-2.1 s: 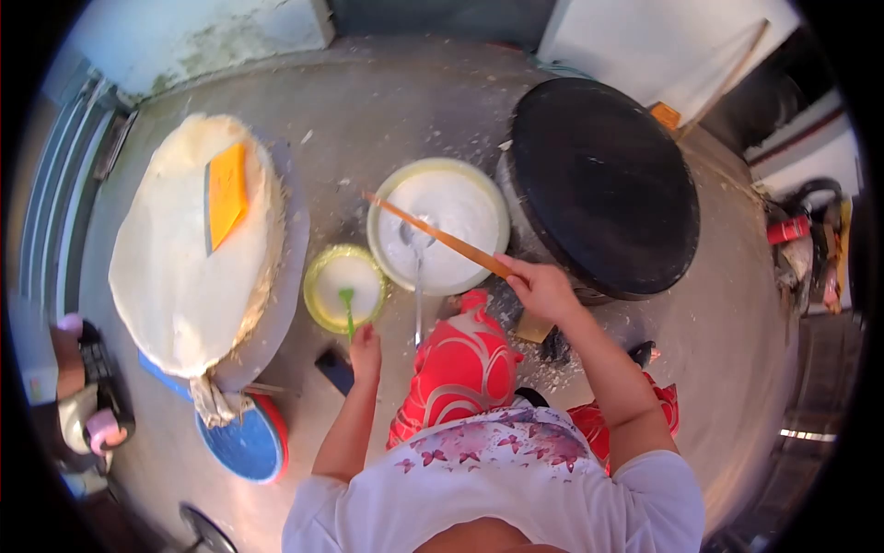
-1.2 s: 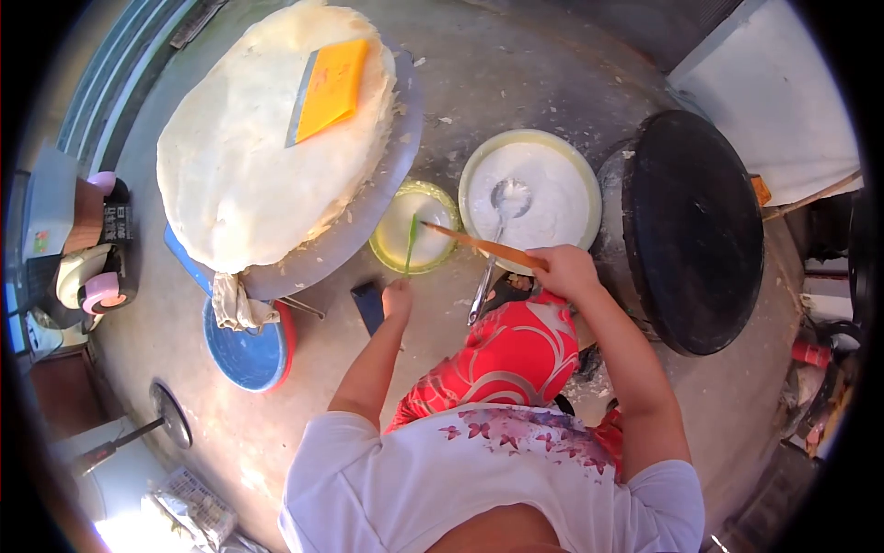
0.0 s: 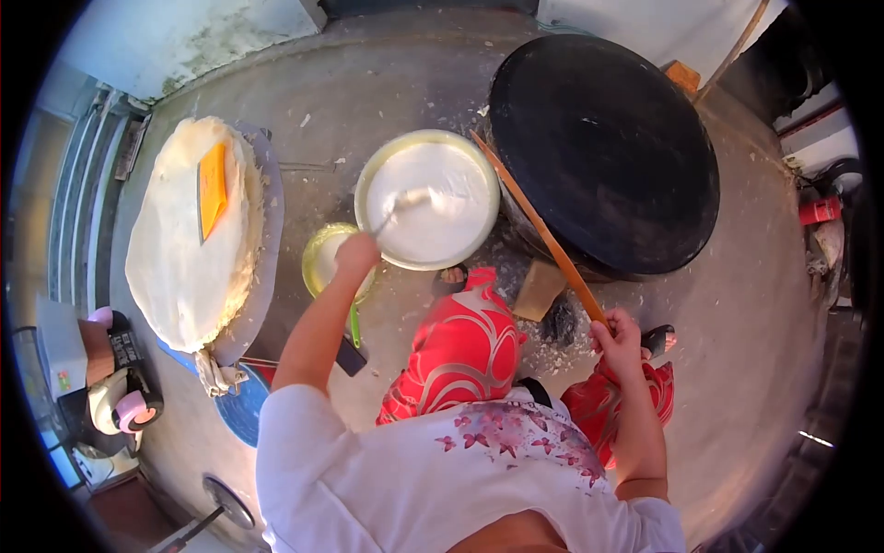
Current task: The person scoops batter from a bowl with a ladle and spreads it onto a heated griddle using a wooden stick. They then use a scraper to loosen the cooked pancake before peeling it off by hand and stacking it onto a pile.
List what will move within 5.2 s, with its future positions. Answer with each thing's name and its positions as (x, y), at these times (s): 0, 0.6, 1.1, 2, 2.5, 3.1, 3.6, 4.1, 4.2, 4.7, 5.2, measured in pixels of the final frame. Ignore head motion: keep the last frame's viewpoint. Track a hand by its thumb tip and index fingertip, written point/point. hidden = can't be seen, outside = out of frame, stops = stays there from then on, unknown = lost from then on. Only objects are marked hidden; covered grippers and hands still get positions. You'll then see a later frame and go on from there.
long wooden spreading stick: (541, 232) (549, 237) (544, 249) (539, 251) (537, 251) (548, 243) (539, 248) (545, 235) (545, 230) (554, 213) (571, 233)
metal ladle: (387, 221) (420, 239) (387, 221) (412, 244) (423, 240) (404, 226) (404, 240) (429, 248) (417, 248) (377, 222) (413, 258)
left hand: (375, 248)/(371, 253) (397, 266)/(394, 269) (375, 247)/(370, 245) (396, 272)/(392, 276) (409, 264)/(404, 264) (392, 257)/(401, 262) (385, 276)/(381, 272) (413, 265)/(426, 273) (402, 268)/(416, 275) (358, 268)/(376, 270) (405, 269)/(415, 274)
right hand: (595, 324)/(599, 323) (599, 330)/(604, 329) (596, 336)/(601, 335) (591, 335)/(597, 335) (589, 334)/(595, 333) (596, 334)/(601, 333) (592, 336)/(597, 335) (595, 333)/(598, 330) (596, 333)/(599, 331) (607, 333)/(603, 320) (605, 339)/(603, 326)

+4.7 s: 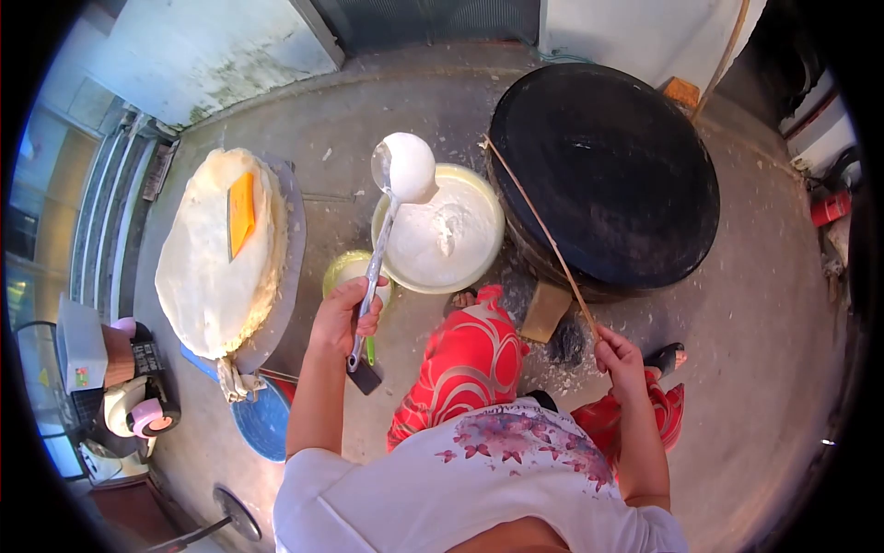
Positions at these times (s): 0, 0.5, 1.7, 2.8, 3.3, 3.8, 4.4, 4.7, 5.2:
long wooden spreading stick: (546, 232) (564, 251) (612, 182) (570, 181) (548, 150) (579, 140) (598, 129) (591, 110) (585, 119)
metal ladle: (383, 242) (422, 279) (498, 129) (514, 97) (483, 136) (431, 239) (434, 253) stops
left hand: (365, 280)/(381, 283) (414, 289)/(424, 294) (492, 148)/(502, 154) (507, 109)/(525, 106) (470, 165)/(494, 154) (422, 260)/(439, 252) (427, 273)/(439, 263) stops
right hand: (600, 343)/(597, 332) (600, 350)/(598, 338) (645, 263)/(652, 235) (626, 249)/(618, 221) (593, 216)/(585, 185) (603, 190)/(601, 165) (614, 178)/(616, 156) (613, 167)/(614, 145) (605, 175)/(608, 150)

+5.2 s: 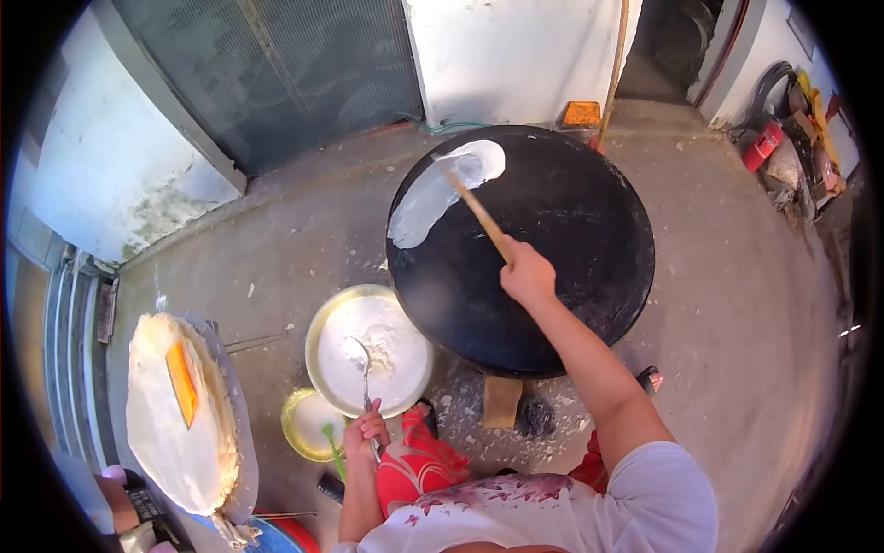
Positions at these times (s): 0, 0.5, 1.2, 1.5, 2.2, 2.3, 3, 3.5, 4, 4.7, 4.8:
long wooden spreading stick: (478, 210) (538, 188) (568, 205) (575, 193) (595, 190) (614, 219) (633, 203) (583, 218) (572, 211) (530, 236) (521, 248)
metal ladle: (366, 393) (368, 393) (365, 391) (364, 391) (358, 395) (352, 395) (352, 395) (358, 393) (355, 396) (350, 403) (349, 403)
left hand: (369, 412)/(376, 399) (367, 413)/(376, 401) (363, 411)/(374, 401) (362, 412)/(372, 401) (357, 414)/(367, 403) (353, 413)/(361, 402) (352, 424)/(366, 406) (357, 418)/(372, 404) (351, 422)/(369, 410) (349, 425)/(365, 415) (348, 425)/(364, 416)
right hand: (514, 265)/(511, 235) (565, 250)/(565, 221) (572, 266)/(583, 235) (573, 252)/(584, 225) (599, 246)/(608, 226) (616, 281)/(628, 257) (643, 243)/(636, 231) (609, 250)/(604, 242) (592, 251)/(589, 242) (558, 270)/(554, 258) (561, 281)/(555, 268)

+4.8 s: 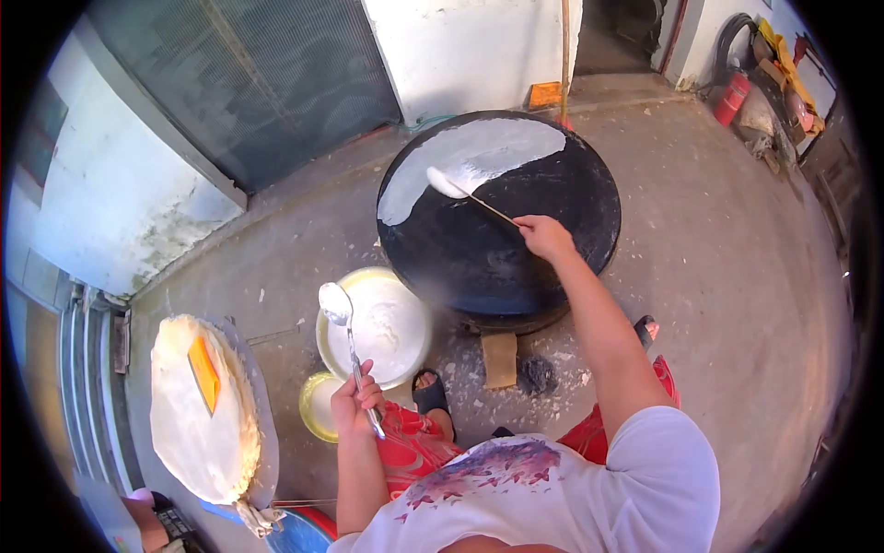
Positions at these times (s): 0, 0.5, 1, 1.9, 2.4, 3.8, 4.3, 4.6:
long wooden spreading stick: (488, 206) (496, 211) (456, 244) (440, 295) (415, 290) (512, 296) (495, 320) (576, 273)
metal ladle: (354, 353) (352, 355) (350, 359) (333, 367) (327, 371) (338, 366) (349, 361) (353, 358)
left hand: (354, 373)/(367, 363) (349, 375)/(366, 366) (349, 377)/(364, 366) (331, 386)/(347, 376) (326, 389)/(342, 380) (338, 382)/(354, 374) (345, 377)/(361, 370) (351, 375)/(367, 366)
right hand: (527, 229)/(521, 220) (525, 244)/(518, 236) (505, 266)/(498, 257) (459, 345)/(461, 316) (423, 360)/(432, 320) (511, 372)/(517, 333) (532, 356)/(537, 328) (591, 329)/(591, 303)

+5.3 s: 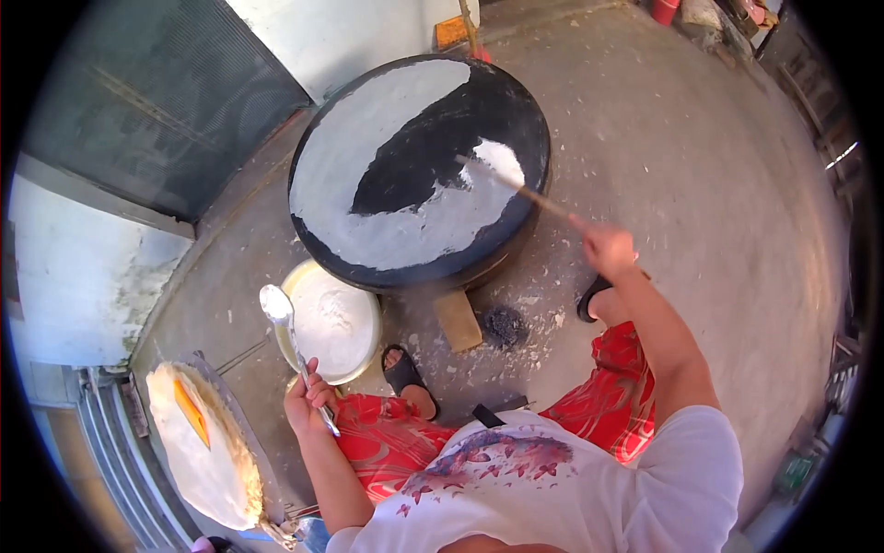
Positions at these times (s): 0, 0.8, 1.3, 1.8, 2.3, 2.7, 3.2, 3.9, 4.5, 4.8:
long wooden spreading stick: (528, 194) (519, 118) (530, 91) (523, 96) (454, 129) (442, 146) (460, 153) (436, 202) (389, 242) (451, 193)
metal ladle: (298, 355) (314, 328) (319, 320) (320, 322) (307, 341) (302, 351) (297, 356) stops
left hand: (298, 373)/(311, 360) (314, 348)/(328, 334) (319, 339)/(331, 326) (317, 344)/(331, 331) (308, 362)/(321, 349) (303, 370)/(314, 358) (300, 376)/(311, 364) stops
right hand: (578, 244)/(563, 225) (574, 152)/(556, 138) (570, 114)/(549, 95) (550, 121)/(543, 117) (508, 148)/(499, 145) (485, 170)/(479, 163) (497, 184)/(492, 175) (478, 224)/(462, 205) (452, 287)/(431, 261) (485, 240)/(476, 211)

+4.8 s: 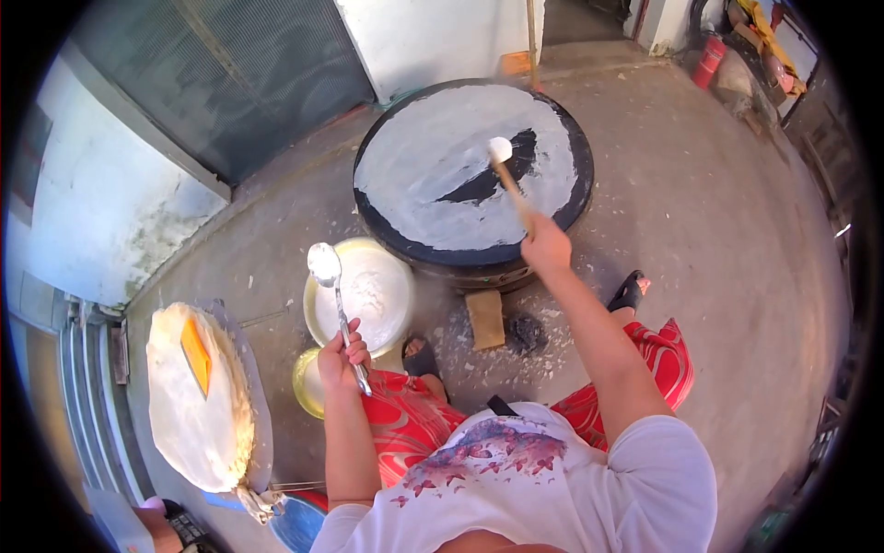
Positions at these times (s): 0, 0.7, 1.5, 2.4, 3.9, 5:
long wooden spreading stick: (514, 192) (556, 166) (529, 193) (470, 242) (585, 220) (517, 261)
metal ladle: (341, 314) (345, 312) (347, 311) (343, 315) (345, 314) (428, 279)
left hand: (338, 330)/(355, 321) (343, 329)/(356, 321) (343, 327)/(358, 319) (339, 329)/(356, 321) (340, 330)/(358, 323) (428, 303)/(437, 310)
right hand: (535, 236)/(532, 210) (573, 219)/(572, 196) (564, 221)/(558, 212) (506, 288)/(491, 266) (594, 255)/(588, 246) (533, 297)/(528, 284)

